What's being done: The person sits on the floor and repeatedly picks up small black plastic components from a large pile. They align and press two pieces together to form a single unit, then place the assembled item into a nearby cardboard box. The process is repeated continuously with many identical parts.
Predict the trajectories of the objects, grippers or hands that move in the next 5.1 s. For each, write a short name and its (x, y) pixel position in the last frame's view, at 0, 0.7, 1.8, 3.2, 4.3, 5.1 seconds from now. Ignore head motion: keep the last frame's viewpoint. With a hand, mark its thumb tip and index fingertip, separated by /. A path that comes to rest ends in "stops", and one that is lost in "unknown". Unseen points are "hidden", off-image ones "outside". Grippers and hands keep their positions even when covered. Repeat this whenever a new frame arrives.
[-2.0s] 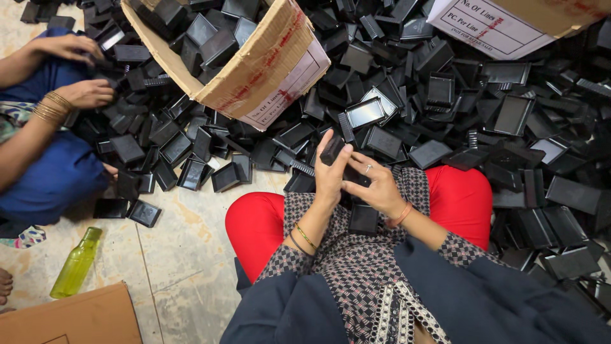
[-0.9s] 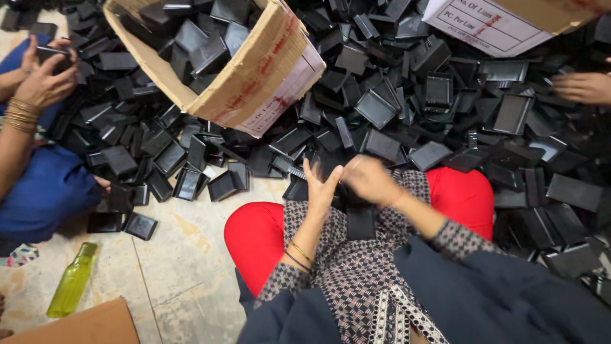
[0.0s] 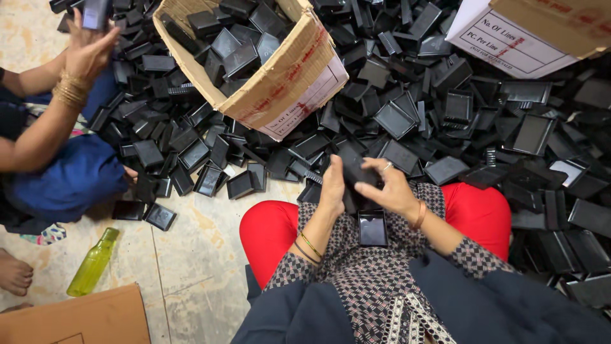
black plastic case half: (351, 186) (349, 185) (347, 182) (328, 192) (358, 177) hidden
black plastic case half: (355, 166) (352, 185) (349, 181) hidden hidden hidden
black plastic case half: (393, 119) (393, 119) (393, 119) (391, 117) (362, 173) hidden
left hand: (336, 156)/(350, 156) (317, 155)/(346, 157) (317, 159)/(334, 165) (319, 166)/(316, 164) (336, 154)/(351, 146) (285, 71)/(258, 62)
right hand: (358, 186)/(362, 164) (355, 210)/(353, 175) (355, 199)/(358, 178) (380, 132)/(388, 113) (357, 194)/(364, 163) (372, 246)/(372, 237)

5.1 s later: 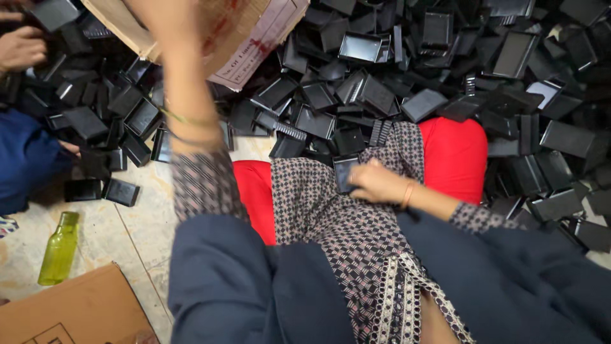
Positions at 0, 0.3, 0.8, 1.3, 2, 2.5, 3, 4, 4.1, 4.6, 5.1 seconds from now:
black plastic case half: (347, 175) (332, 164) (301, 158) (338, 122) (323, 119) (288, 84) hidden hidden hidden hidden hidden
black plastic case half: (360, 48) (360, 48) (355, 57) (341, 113) (327, 121) (287, 85) hidden hidden hidden hidden hidden
black plastic case half: hidden hidden hidden hidden hidden hidden (382, 104) (304, 147) (310, 151) (346, 122) (330, 124)
black plastic case half: hidden hidden hidden (367, 57) (367, 57) (367, 57) (367, 57) (367, 57) (369, 53) (356, 107) (334, 122)
left hand: outside (312, 130)/(316, 141) (290, 135)/(290, 131) (336, 108)/(339, 107) (328, 115)/(316, 94) (277, 71)/(253, 44) (318, 123)/(335, 138) (292, 122)/(302, 123) (297, 124)/(308, 126) (341, 112)/(343, 116) (296, 101)/(319, 90)
right hand: (351, 192)/(351, 183) (347, 186)/(347, 181) (352, 75)/(354, 67) (352, 126)/(358, 102) (342, 136)/(342, 108) (344, 131)/(345, 106) (371, 123)/(378, 113) (382, 49)/(397, 43) (380, 50)/(391, 44) (352, 123)/(366, 96) (331, 147)/(335, 115)

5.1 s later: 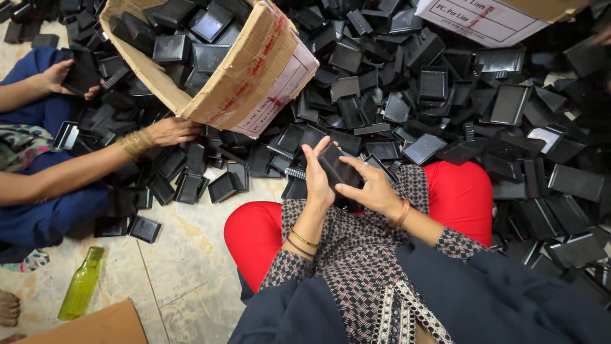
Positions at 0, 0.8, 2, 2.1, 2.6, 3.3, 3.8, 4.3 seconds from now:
black plastic case half: (338, 167) (184, 31) hidden hidden hidden hidden hidden hidden
black plastic case half: (340, 166) (184, 30) hidden hidden hidden hidden hidden hidden
black plastic case: hidden hidden (334, 166) (331, 170) (265, 95) hidden hidden hidden
black plastic case half: hidden hidden hidden hidden hidden (320, 186) (321, 194) (353, 152)
black plastic case half: hidden hidden hidden hidden hidden hidden (375, 121) (357, 150)
left hand: (307, 147)/(328, 137) (182, 33)/(174, 28) (301, 147)/(322, 141) (294, 146)/(319, 139) (286, 82)/(235, 73) (300, 163)/(309, 159) (314, 164)/(317, 164) (337, 138)/(344, 140)
right hand: (339, 189)/(342, 159) (367, 135)/(369, 115) (329, 178)/(330, 152) (329, 188)/(329, 158) (364, 143)/(368, 125) (354, 166)/(353, 164) (378, 134)/(378, 130) (353, 168)/(369, 134)

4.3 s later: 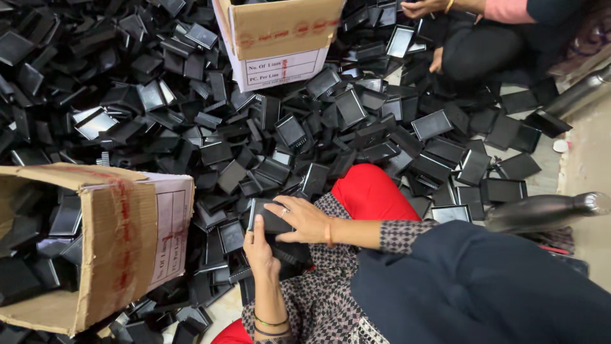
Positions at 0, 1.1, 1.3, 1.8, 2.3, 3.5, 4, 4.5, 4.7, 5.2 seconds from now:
black plastic case half: (271, 220) (259, 228) (188, 247) hidden hidden hidden hidden hidden hidden hidden
black plastic case half: (273, 216) (259, 227) (188, 247) hidden hidden hidden hidden hidden hidden hidden
black plastic case: hidden hidden hidden hidden (260, 236) (264, 241) (258, 238) (263, 244) (200, 244) hidden
left hand: (251, 218)/(260, 213) (257, 230)/(244, 219) (180, 245)/(154, 250) (261, 230)/(254, 226) (250, 231)/(237, 228) (240, 243)/(234, 228) (250, 230)/(236, 223) (262, 237)/(249, 240) (194, 237)/(176, 248) (267, 233)/(222, 224)
right hand: (279, 234)/(270, 200) (279, 231)/(271, 221) (297, 232)/(288, 214) (326, 188)/(316, 174) (305, 155)/(310, 143) (276, 265)/(263, 238) (277, 244)/(270, 232) (283, 252)/(270, 234) (271, 198)/(262, 188) (299, 199)/(299, 197)

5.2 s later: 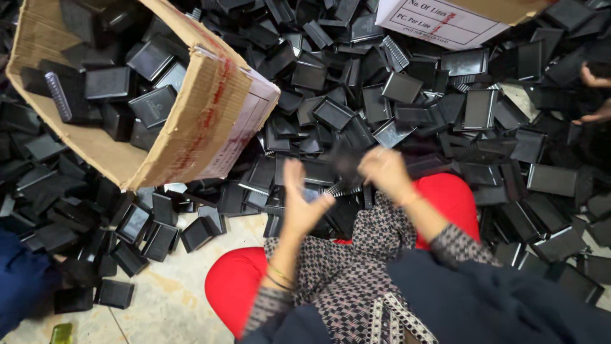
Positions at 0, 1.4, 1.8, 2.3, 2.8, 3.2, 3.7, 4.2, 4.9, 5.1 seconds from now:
black plastic case: (346, 162) (315, 197) (308, 200) (180, 118) hidden hidden hidden hidden hidden hidden
black plastic case half: hidden hidden hidden hidden (292, 207) (284, 200) (323, 197) (309, 195) (100, 98) (46, 99)
black plastic case half: hidden hidden hidden hidden hidden (281, 123) (325, 189) (311, 195) (100, 98) (46, 99)
left hand: (325, 187)/(285, 152) (271, 176)/(295, 160) (308, 195)/(292, 169) (168, 129)/(161, 122) (275, 178)/(288, 178) (271, 174)/(278, 173) (303, 168)/(312, 158) (293, 179)/(288, 158) (107, 121)/(109, 105) (215, 147)/(224, 142)
right hand: (361, 167)/(362, 164) (318, 216)/(314, 182) (329, 202)/(318, 192) (307, 183)/(305, 172) (307, 210)/(302, 203) (292, 136)/(283, 124) (328, 205)/(328, 180) (317, 213)/(313, 184) (317, 155)/(319, 143) (323, 154)/(327, 151)

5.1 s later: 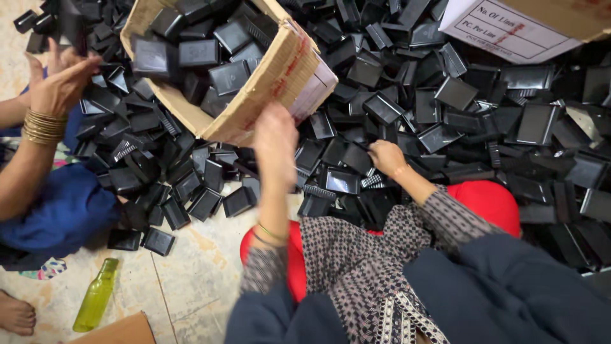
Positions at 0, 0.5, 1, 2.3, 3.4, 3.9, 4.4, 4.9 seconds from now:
black plastic case half: (358, 158) (320, 185) (357, 174) outside hidden hidden hidden hidden
black plastic case half: hidden hidden hidden hidden (328, 185) (362, 185) (353, 188) (346, 185)
black plastic case half: hidden hidden hidden hidden (362, 129) (368, 180) (356, 187) (348, 185)
left hand: (274, 122)/(281, 120) (309, 165)/(308, 159) (350, 169)/(353, 171) (218, 55)/(165, 46) (324, 172)/(322, 155) (359, 175)/(364, 173) (322, 170)/(337, 159) (350, 179)/(340, 153)
right hand: (365, 152)/(368, 150) (340, 126)/(340, 115) (359, 187)/(368, 155) (358, 135)/(360, 125) (355, 149)/(350, 133) (369, 191)/(372, 166) (354, 209)/(355, 181) (360, 192)/(353, 181)

